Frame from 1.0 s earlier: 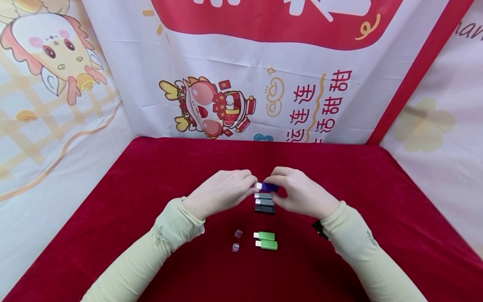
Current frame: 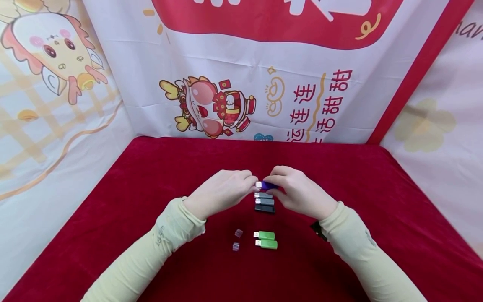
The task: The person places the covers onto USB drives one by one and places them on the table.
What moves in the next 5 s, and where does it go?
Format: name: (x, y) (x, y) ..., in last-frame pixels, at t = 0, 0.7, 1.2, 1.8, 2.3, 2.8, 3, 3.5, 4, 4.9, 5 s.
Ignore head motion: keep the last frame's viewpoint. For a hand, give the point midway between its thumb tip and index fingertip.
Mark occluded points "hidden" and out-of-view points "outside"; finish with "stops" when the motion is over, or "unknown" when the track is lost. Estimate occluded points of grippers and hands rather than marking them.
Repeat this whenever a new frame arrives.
purple USB drive: (266, 185) (265, 192) (265, 203) (261, 212) (262, 214) stops
clear plastic USB cap: (258, 185) (256, 192) (257, 203) (256, 214) stops
left hand: (250, 189) (248, 195) (240, 192) (240, 194) (241, 196) (238, 197) (233, 202) (233, 205) stops
right hand: (261, 189) (260, 196) (261, 207) (258, 214) (259, 216) (262, 211) (265, 213) (263, 233) stops

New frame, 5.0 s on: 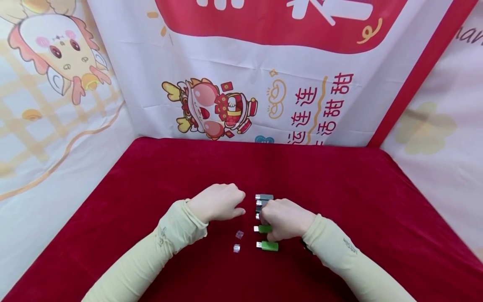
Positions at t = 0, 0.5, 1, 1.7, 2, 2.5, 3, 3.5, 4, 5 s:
green USB drive: (263, 228) (264, 218) (271, 204) (273, 200) (272, 201) (271, 202) (272, 202) (273, 200) (271, 199) (268, 197)
clear plastic USB cap: (239, 234) (239, 234) (239, 234) hidden hidden hidden hidden hidden (247, 189) (255, 196)
left hand: (236, 210) (235, 213) (234, 227) (235, 229) (235, 229) (238, 230) (240, 231) (239, 213) (242, 193) (252, 198)
right hand: (267, 232) (263, 224) (268, 209) (269, 207) (267, 207) (268, 207) (268, 207) (269, 205) (266, 203) (263, 204)

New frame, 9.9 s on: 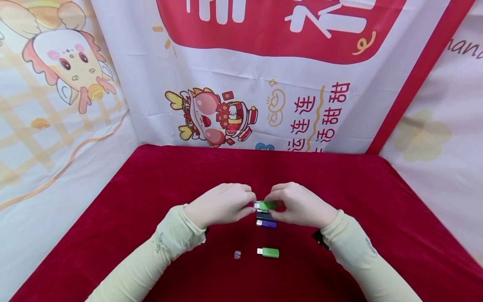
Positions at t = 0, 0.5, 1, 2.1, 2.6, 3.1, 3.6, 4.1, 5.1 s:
green USB drive: (266, 206) (265, 214) (264, 223) (264, 228) (264, 229) (268, 231) stops
green USB drive: (269, 253) (269, 253) (269, 253) (269, 253) (269, 253) (269, 253) (268, 253) (269, 253) (277, 231)
clear plastic USB cap: (257, 205) (257, 214) (256, 223) (257, 229) stops
left hand: (249, 208) (242, 204) (241, 205) (242, 209) (242, 210) (239, 210) (241, 213) (242, 215) (238, 239)
right hand: (262, 211) (264, 218) (263, 225) (263, 232) (263, 232) (269, 239) (270, 257) (273, 256) (273, 235)

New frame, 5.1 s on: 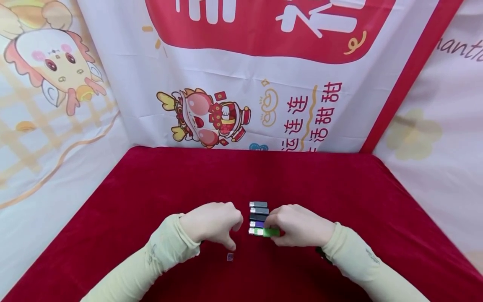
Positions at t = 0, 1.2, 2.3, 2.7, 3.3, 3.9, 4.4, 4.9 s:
green USB drive: (269, 232) (277, 220) (279, 211) (276, 211) (273, 213) stops
clear plastic USB cap: (229, 257) hidden (254, 206) (261, 209) (264, 211) stops
left hand: (230, 242) (229, 255) (253, 210) (259, 212) stops
right hand: (266, 237) (273, 222) (274, 216) (272, 216) (270, 217) stops

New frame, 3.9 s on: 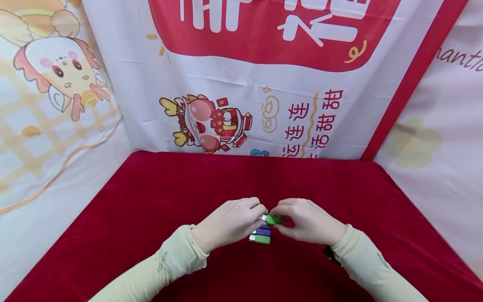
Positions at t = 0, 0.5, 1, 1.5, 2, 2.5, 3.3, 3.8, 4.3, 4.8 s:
left hand: (260, 218) (257, 219) (260, 220) (256, 220) (254, 224) (254, 224) (255, 222) (255, 226) stops

